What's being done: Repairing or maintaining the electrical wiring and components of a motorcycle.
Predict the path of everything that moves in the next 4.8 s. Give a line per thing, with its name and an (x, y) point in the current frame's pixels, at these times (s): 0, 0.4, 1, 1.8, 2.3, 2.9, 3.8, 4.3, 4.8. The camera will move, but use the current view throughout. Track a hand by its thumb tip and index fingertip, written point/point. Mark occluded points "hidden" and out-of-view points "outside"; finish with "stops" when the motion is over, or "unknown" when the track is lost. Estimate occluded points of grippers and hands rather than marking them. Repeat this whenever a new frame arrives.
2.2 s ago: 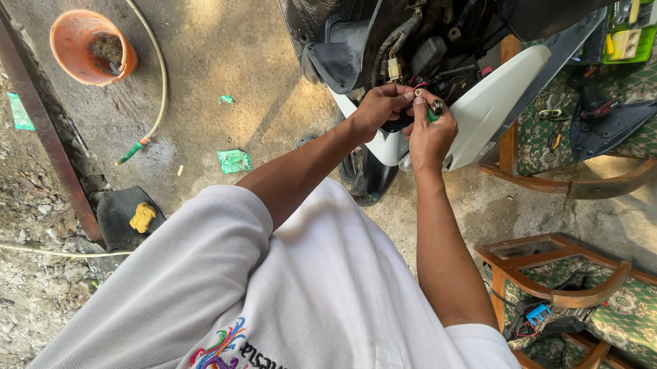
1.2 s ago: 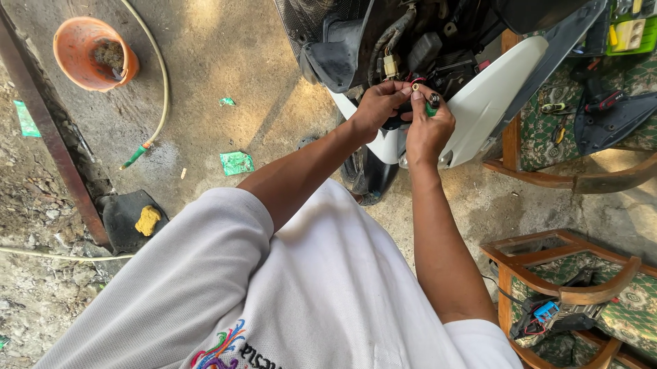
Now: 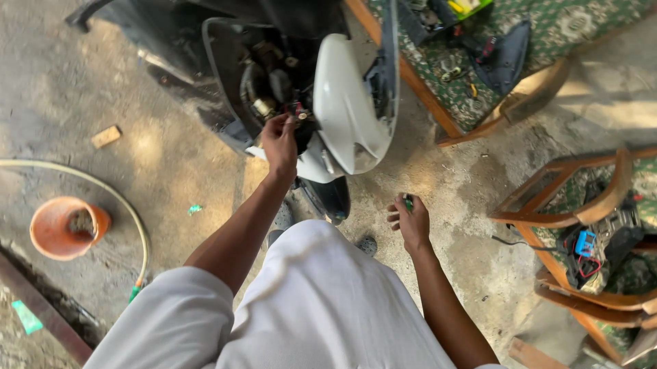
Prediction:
green lighter: (409, 203) (471, 226) (548, 185) (548, 44) outside outside stops
left hand: (293, 119)/(292, 117) (410, 150)/(401, 141) (519, 143)/(508, 134) (546, 4)/outside outside outside outside outside outside
right hand: (397, 198)/(396, 198) (470, 222)/(467, 222) (560, 180)/(555, 181) (574, 25)/(569, 27) outside outside (457, 17)/(457, 18) (457, 21)/(456, 23) outside/(454, 2)

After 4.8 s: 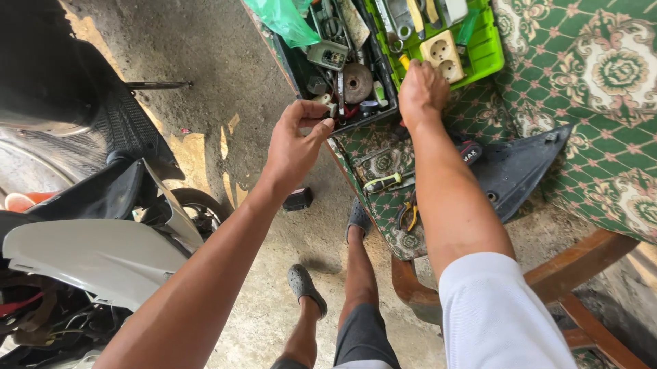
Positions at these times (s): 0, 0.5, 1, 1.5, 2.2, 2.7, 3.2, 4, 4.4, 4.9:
yellow-handled screwdriver: (403, 59) (413, 73) (415, 73) (394, 74) (412, 84) (275, 194) outside outside outside outside
left hand: (331, 121)/(323, 113) (313, 121)/(306, 113) (334, 124)/(325, 116) (319, 139)/(311, 129) (324, 142)/(329, 142) (209, 186)/(231, 203) outside outside outside outside
right hand: (415, 71)/(415, 71) (416, 78)/(430, 80) (412, 73)/(417, 66) (409, 74)/(408, 80) (388, 87)/(386, 94) (214, 206)/(216, 195) outside outside outside outside

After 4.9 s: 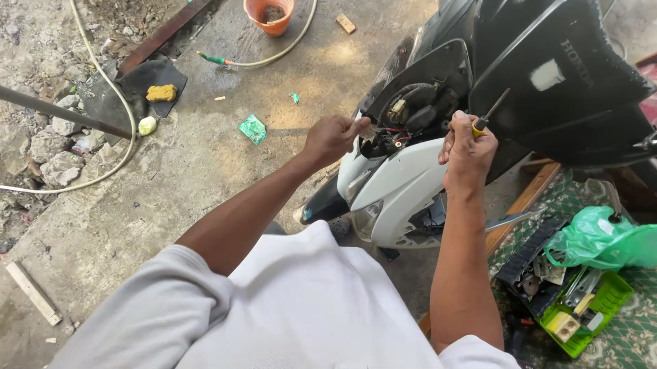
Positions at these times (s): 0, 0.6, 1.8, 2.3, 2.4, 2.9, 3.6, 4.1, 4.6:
yellow-handled screwdriver: (479, 125) (476, 138) (433, 111) (433, 112) (434, 112) (423, 115) (418, 117) stops
red wire with ring terminal: (398, 141) (398, 141) (404, 137) (406, 137) (407, 136) (413, 132) (412, 129) stops
left hand: (368, 125)/(353, 147) (380, 115)/(378, 109) (394, 134)/(398, 132) (396, 132)/(400, 129) (396, 130)/(400, 127) (403, 128)/(404, 126) stops
right hand: (460, 114)/(454, 128) (460, 123)/(453, 128) (425, 110)/(430, 106) (423, 114)/(428, 112) (424, 114)/(429, 111) (418, 119)/(423, 115) (413, 123)/(421, 115) stops

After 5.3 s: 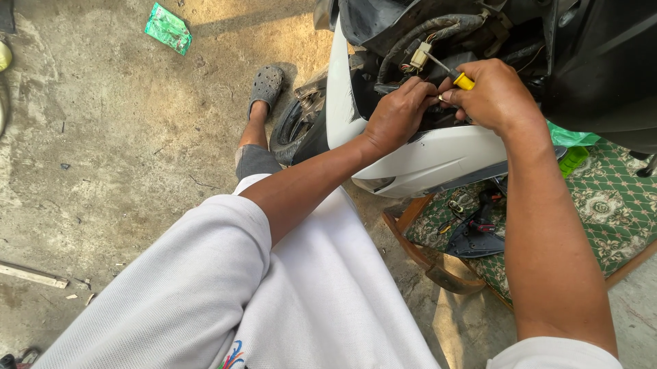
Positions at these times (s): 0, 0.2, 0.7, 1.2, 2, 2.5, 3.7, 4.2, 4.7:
yellow-handled screwdriver: (459, 79) (459, 79) (451, 85) (474, 79) (472, 80) (473, 79) (461, 88) (461, 87) (478, 86)
left hand: (435, 101)/(432, 94) (433, 102)/(431, 94) (410, 107)/(418, 92) (423, 104)/(438, 90) (429, 100)/(437, 93) (430, 98)/(436, 91) (431, 94)/(435, 86) stops
right hand: (442, 98)/(442, 93) (443, 100)/(443, 91) (439, 102)/(452, 88) (456, 100)/(478, 81) (455, 101)/(482, 81) (456, 97)/(478, 77) (448, 104)/(464, 92) (448, 102)/(464, 89) (468, 88)/(476, 78)

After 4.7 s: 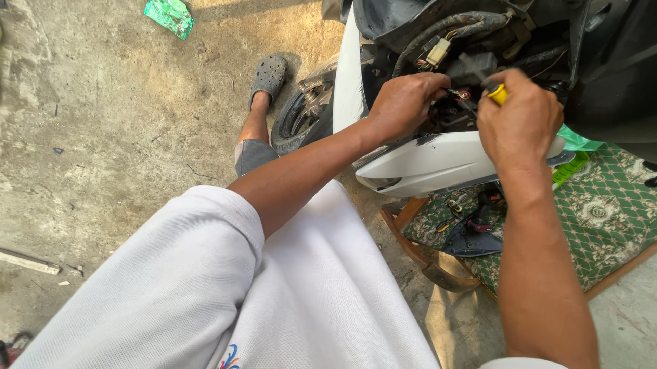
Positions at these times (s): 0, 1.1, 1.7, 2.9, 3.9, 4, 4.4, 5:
yellow-handled screwdriver: (495, 90) (466, 103) (461, 107) (466, 112) (455, 114) (457, 113) (457, 115) (427, 131)
red wire with ring terminal: (460, 94) (455, 93) (452, 95) (445, 100) (443, 98) (444, 97) (440, 101) (431, 101)
left hand: (442, 91)/(446, 84) (436, 91)/(438, 86) (445, 89)/(444, 97) (438, 94)/(431, 98) (435, 90)/(429, 96) (437, 93)/(430, 97) (437, 97)/(433, 99) (427, 95)/(430, 91)
right hand: (484, 92)/(493, 82) (448, 95)/(458, 100) (453, 99)/(455, 105) (457, 100)/(445, 104) (452, 100)/(449, 97) (451, 100)/(448, 97) (445, 106)/(437, 105) (433, 108)/(424, 110)

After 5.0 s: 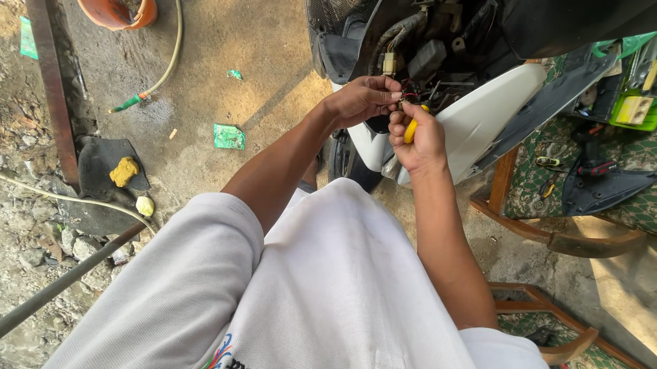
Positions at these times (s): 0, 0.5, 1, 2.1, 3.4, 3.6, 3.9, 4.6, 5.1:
yellow-handled screwdriver: (416, 121) (416, 121) (424, 117) (433, 93) (436, 69) (436, 72) (435, 74) (445, 47) (462, 46)
red wire with ring terminal: (404, 97) (407, 97) (416, 96) (415, 82) (423, 78) (423, 81) stops
left hand: (398, 95)/(400, 90) (400, 95)/(404, 90) (407, 99)/(414, 89) (403, 92)/(407, 88) (412, 84)/(413, 75) (412, 83)/(411, 76) (413, 85)/(416, 76) (416, 92)/(417, 82) (412, 91)/(414, 83)
right hand: (410, 101)/(403, 107) (410, 96)/(404, 104) (414, 93)/(408, 96) (422, 78)/(407, 99) (449, 83)/(446, 62) (447, 86)/(444, 72) (446, 90)/(443, 76) (441, 66)/(450, 45) (461, 59)/(474, 36)

